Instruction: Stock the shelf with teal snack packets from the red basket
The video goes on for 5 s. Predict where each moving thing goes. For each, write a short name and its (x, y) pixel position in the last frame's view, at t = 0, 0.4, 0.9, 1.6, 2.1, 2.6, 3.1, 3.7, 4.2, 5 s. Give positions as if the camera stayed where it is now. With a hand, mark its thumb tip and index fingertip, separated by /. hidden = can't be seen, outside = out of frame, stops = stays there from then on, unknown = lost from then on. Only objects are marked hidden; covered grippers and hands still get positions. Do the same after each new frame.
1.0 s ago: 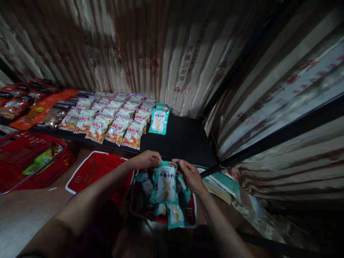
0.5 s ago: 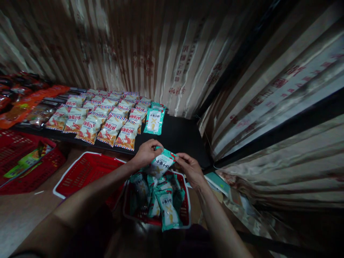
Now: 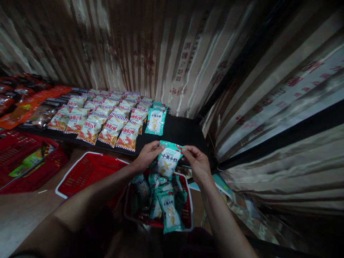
teal snack packet: (168, 160) (170, 160) (169, 164) (168, 162) (169, 161) (158, 142) (159, 143) (165, 147) (169, 146) (168, 147)
left hand: (167, 147)/(166, 150) (171, 154)/(170, 147) (171, 164)/(171, 153) (169, 160)/(169, 156) (168, 156)/(169, 152) (156, 135)/(155, 136) (157, 136)/(155, 136) (165, 147)/(162, 140) (167, 151)/(164, 144) unknown
right hand: (181, 149)/(182, 149) (183, 147)/(184, 148) (176, 150)/(176, 146) (179, 148)/(178, 145) (183, 146)/(183, 145) (167, 157)/(167, 153) (166, 156)/(167, 153) (171, 151)/(171, 144) (175, 148)/(172, 146) (175, 148)/(172, 145)

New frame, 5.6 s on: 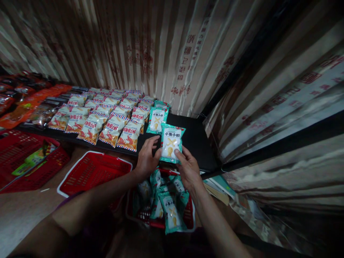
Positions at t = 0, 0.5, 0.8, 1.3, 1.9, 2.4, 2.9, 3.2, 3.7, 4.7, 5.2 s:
teal snack packet: (171, 143) (171, 138) (167, 141) (178, 157) (177, 163) (169, 151) (167, 148) (165, 145) (166, 145) stops
left hand: (163, 148)/(159, 138) (169, 151)/(167, 136) (171, 155)/(165, 139) (171, 168)/(176, 154) (170, 170)/(173, 162) (163, 158)/(166, 153) (164, 156)/(168, 150) (162, 150)/(165, 148) (162, 150)/(166, 149) (162, 150)/(164, 147) (159, 151)/(161, 140)
right hand: (175, 149)/(175, 143) (172, 154)/(177, 140) (177, 153)/(178, 141) (196, 143)/(193, 140) (192, 145)/(192, 147) (189, 144)/(186, 142) (174, 150)/(177, 140) (173, 152)/(175, 143) (174, 151)/(176, 146) (172, 155)/(172, 139) (173, 157)/(174, 140)

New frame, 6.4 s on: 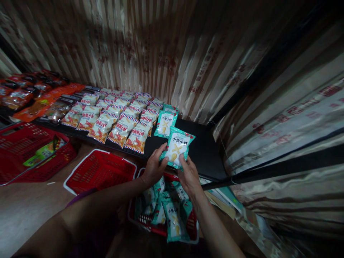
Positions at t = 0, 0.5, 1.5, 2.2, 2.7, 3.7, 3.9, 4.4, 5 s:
teal snack packet: (177, 148) (168, 134) (164, 134) (164, 133) (164, 132) (163, 136) stops
teal snack packet: (160, 186) (160, 186) (160, 186) (160, 186) (160, 186) (158, 188) (159, 186) (164, 186) (179, 175)
left hand: (167, 158)/(166, 144) (159, 144)/(159, 133) (157, 144)/(159, 133) (158, 145)/(159, 133) (159, 146)/(161, 135) (159, 178)/(157, 177) (157, 179)/(156, 179) (158, 173)/(163, 173) (178, 170)/(176, 160)
right hand: (182, 154)/(178, 149) (168, 139)/(170, 137) (167, 138)/(171, 135) (165, 138)/(170, 135) (165, 139)/(170, 135) (170, 187)/(167, 183) (174, 185)/(171, 182) (174, 178)/(173, 172) (191, 162)/(190, 161)

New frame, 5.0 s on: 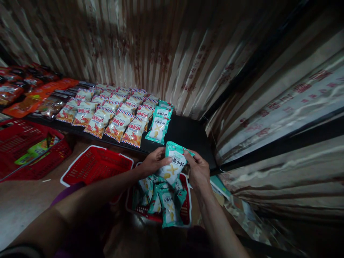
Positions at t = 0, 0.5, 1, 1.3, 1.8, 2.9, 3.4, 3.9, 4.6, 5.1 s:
teal snack packet: (173, 164) (175, 166) (180, 166) (179, 164) (180, 160) (174, 148) (175, 147) (178, 145) (183, 146) (189, 148)
left hand: (172, 159)/(171, 151) (175, 172)/(174, 159) (175, 172)/(175, 164) (174, 168)/(172, 163) (175, 165)/(174, 160) (173, 148)/(174, 147) (175, 147)/(174, 142) (175, 159)/(167, 140) (184, 167)/(178, 144) (182, 164)/(189, 149)
right hand: (184, 151)/(183, 151) (185, 152)/(185, 148) (189, 148)/(188, 150) (189, 150)/(188, 149) (194, 149)/(193, 150) (181, 158)/(181, 152) (180, 160)/(181, 152) (183, 158)/(186, 151) (186, 159)/(191, 145) (188, 158)/(192, 146)

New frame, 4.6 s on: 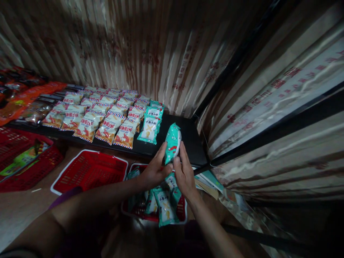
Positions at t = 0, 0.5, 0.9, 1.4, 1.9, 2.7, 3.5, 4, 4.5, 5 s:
teal snack packet: (173, 144) (177, 147) (178, 148) (169, 152) (165, 154) (169, 151) (174, 151) (172, 149) (176, 160) (170, 165)
left hand: (173, 165)/(168, 143) (171, 162)/(177, 147) (168, 154)/(168, 144) (163, 143)/(163, 144) (159, 141)/(157, 146) (163, 151)/(162, 140) (168, 160)/(166, 140) (164, 159)/(165, 152) (162, 168)/(167, 158) (168, 155)/(168, 154)
right hand: (176, 157)/(181, 143) (177, 156)/(182, 144) (184, 154)/(181, 145) (176, 159)/(174, 147) (172, 161)/(170, 150) (173, 158)/(174, 149) (175, 162)/(177, 147) (176, 156)/(176, 147) (192, 149)/(194, 151) (182, 152)/(184, 153)

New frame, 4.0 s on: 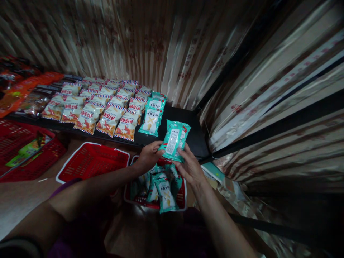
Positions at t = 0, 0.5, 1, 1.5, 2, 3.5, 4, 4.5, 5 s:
teal snack packet: (175, 141) (178, 152) (172, 157) (173, 159) (171, 150) (171, 159) (157, 137) (150, 125) (151, 127)
left hand: (166, 151)/(167, 145) (164, 160)/(169, 150) (170, 147)/(171, 146) (168, 153)/(169, 142) (177, 162)/(171, 144) (167, 169)/(169, 158) (156, 143)/(156, 134) (146, 130)/(142, 120) (146, 132)/(143, 119)
right hand: (178, 148)/(179, 139) (195, 141)/(197, 143) (185, 144)/(186, 145) (185, 144)/(187, 147) (195, 142)/(184, 143) (185, 143)/(183, 147) (163, 146)/(166, 139) (151, 135)/(156, 129) (153, 136)/(157, 130)

